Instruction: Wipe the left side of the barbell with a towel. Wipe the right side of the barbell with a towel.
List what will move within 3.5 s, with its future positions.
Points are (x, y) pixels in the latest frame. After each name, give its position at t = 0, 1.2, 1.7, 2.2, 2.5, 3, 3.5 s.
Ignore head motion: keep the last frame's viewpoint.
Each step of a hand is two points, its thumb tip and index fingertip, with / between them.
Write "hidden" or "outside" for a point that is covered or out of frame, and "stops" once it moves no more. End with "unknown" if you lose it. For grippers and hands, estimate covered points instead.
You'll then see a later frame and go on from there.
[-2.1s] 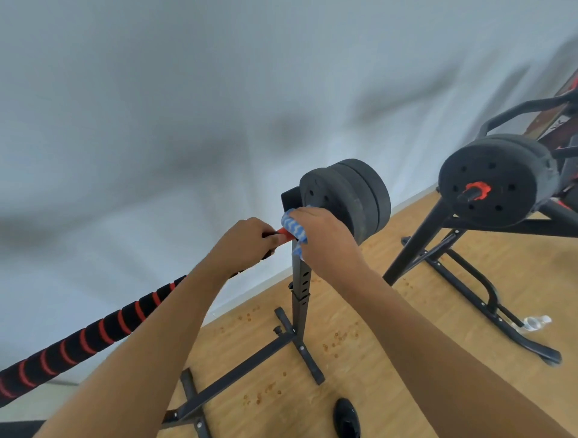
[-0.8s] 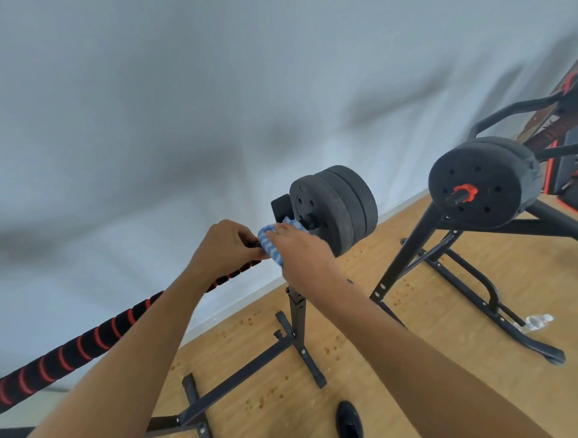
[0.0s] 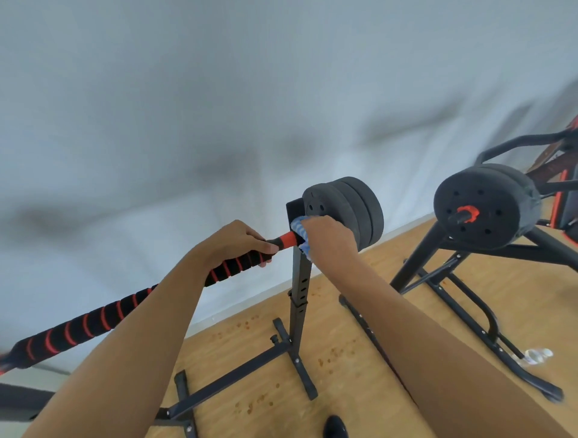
blue and white striped towel: (300, 231) (285, 250) (535, 275) outside outside outside outside
left hand: (277, 247)/(269, 253) (259, 267)/(246, 247) (481, 306)/(482, 262) outside outside outside outside
right hand: (303, 247)/(298, 228) (301, 252)/(282, 240) (549, 287)/(525, 251) outside outside outside outside

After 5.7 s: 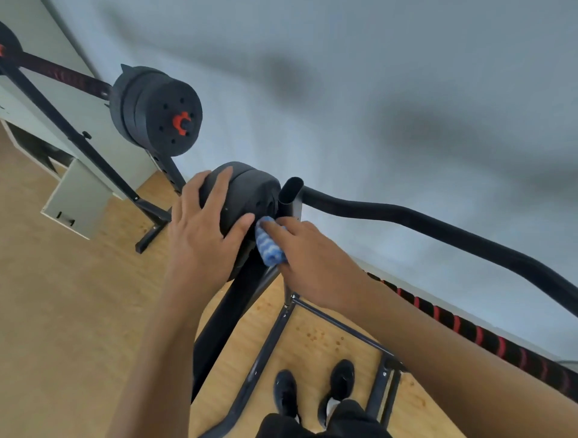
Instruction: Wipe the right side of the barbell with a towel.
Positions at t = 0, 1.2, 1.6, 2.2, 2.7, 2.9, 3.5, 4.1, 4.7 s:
blue and white striped towel: (268, 242) hidden (275, 263) (340, 280) (349, 253) (347, 267) (351, 266) (359, 252) (342, 293)
black and red barbell with two plates per end: (438, 314) (438, 314) (438, 314) (430, 320) (441, 318) (452, 320) (456, 317) (459, 310) (456, 328)

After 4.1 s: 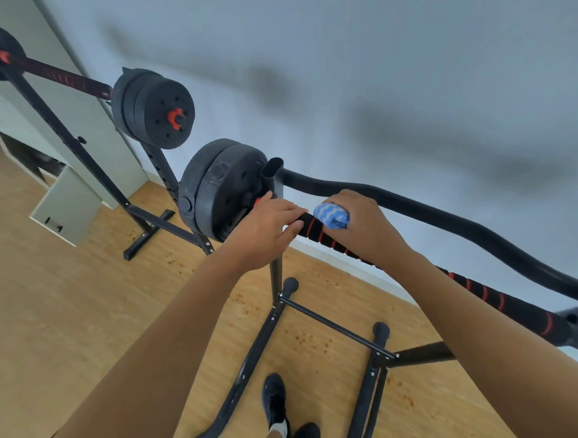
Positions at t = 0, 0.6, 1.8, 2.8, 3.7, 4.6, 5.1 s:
blue and white striped towel: (331, 215) (316, 248) (323, 239) (342, 226) (338, 229) (338, 228) (339, 217)
black and red barbell with two plates per end: (420, 267) (420, 288) (416, 276) (423, 268) (409, 262) (409, 258) (408, 252)
left hand: (297, 216)/(307, 208) (287, 224)/(287, 243) (295, 211)/(296, 224) (318, 246)/(322, 220) (315, 238)/(319, 220) (317, 222)/(319, 217) (313, 226)/(324, 207)
right hand: (323, 224)/(322, 210) (316, 254)/(309, 235) (320, 243)/(317, 228) (343, 230)/(336, 224) (338, 232)/(333, 229) (334, 231)/(331, 231) (336, 221)/(334, 212)

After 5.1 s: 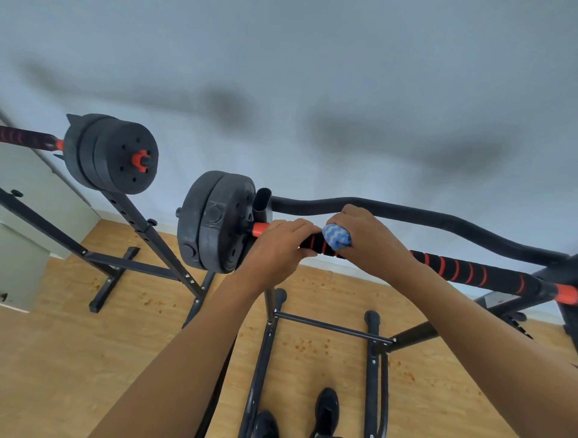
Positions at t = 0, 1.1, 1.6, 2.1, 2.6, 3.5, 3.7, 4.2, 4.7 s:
blue and white striped towel: (336, 236) (337, 245) (336, 233) (336, 235) (333, 239) (337, 250) (341, 240) (334, 242) (335, 237)
left hand: (313, 248)/(319, 228) (319, 243)/(321, 231) (313, 247)/(318, 228) (316, 233)/(313, 239) (304, 230)/(304, 238) (319, 227)/(306, 240) (316, 222)/(304, 237) (294, 237)/(297, 226) (297, 241)/(300, 239)
right hand: (334, 240)/(331, 231) (331, 252)/(329, 244) (336, 240)/(333, 238) (338, 239)/(334, 240) (332, 242)/(332, 235) (333, 257)/(326, 245) (343, 241)/(338, 252) (336, 246)/(329, 232) (333, 241)/(328, 233)

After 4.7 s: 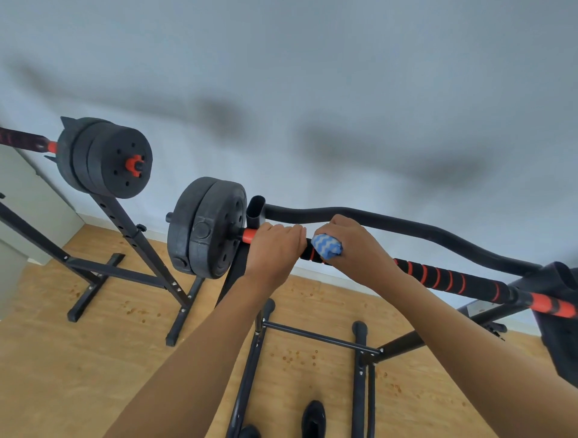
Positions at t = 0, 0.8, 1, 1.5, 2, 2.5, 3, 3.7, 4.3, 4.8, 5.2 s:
blue and white striped towel: (326, 246) (352, 241) (342, 240) (334, 239) (338, 242) (339, 248) (339, 251) (339, 255) (338, 253) (338, 245) (339, 254)
left hand: (288, 249)/(292, 247) (316, 252)/(314, 238) (314, 249)/(314, 241) (312, 244)/(310, 239) (317, 249)/(312, 241) (315, 261)/(310, 250) (317, 253)/(313, 251) (314, 248)/(311, 250) (311, 252)/(310, 248) (313, 254)/(313, 245) (318, 248)/(317, 245)
right hand: (323, 249)/(319, 241) (358, 245)/(359, 245) (342, 244)/(339, 252) (336, 245)/(337, 253) (341, 246)/(338, 251) (340, 254)/(329, 242) (333, 257)/(323, 243) (334, 261)/(324, 248) (333, 259)/(324, 244) (341, 248)/(337, 256) (336, 260)/(325, 246)

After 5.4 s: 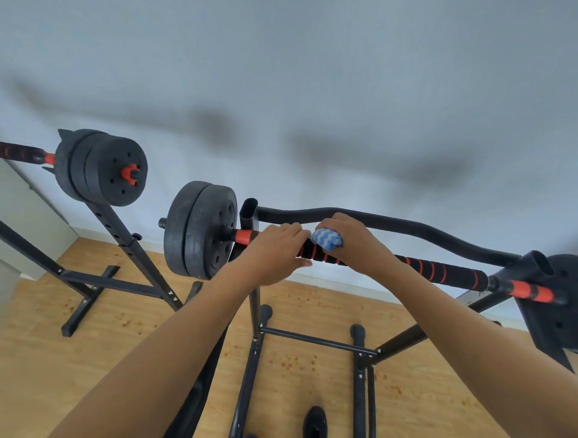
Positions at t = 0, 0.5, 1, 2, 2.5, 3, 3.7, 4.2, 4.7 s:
blue and white striped towel: (326, 238) (326, 253) (327, 246) (326, 247) (324, 251) (323, 252) (336, 241) (335, 240) (333, 254)
black and red barbell with two plates per end: (379, 260) (378, 261) (379, 262) (377, 260) (377, 260) (376, 260) (380, 263) (382, 272) (380, 278)
left hand: (311, 257)/(307, 240) (312, 251)/(310, 248) (307, 254)/(304, 246) (306, 248)/(305, 244) (304, 252)/(304, 245) (302, 252)/(303, 245) (317, 258)/(314, 241) (319, 257)/(317, 245) (316, 274)/(315, 255)
right hand: (329, 242)/(322, 242) (321, 259)/(312, 245) (328, 251)/(315, 237) (324, 253)/(312, 239) (320, 254)/(312, 245) (321, 256)/(314, 247) (339, 246)/(342, 251) (329, 246)/(334, 248) (334, 261)/(335, 262)

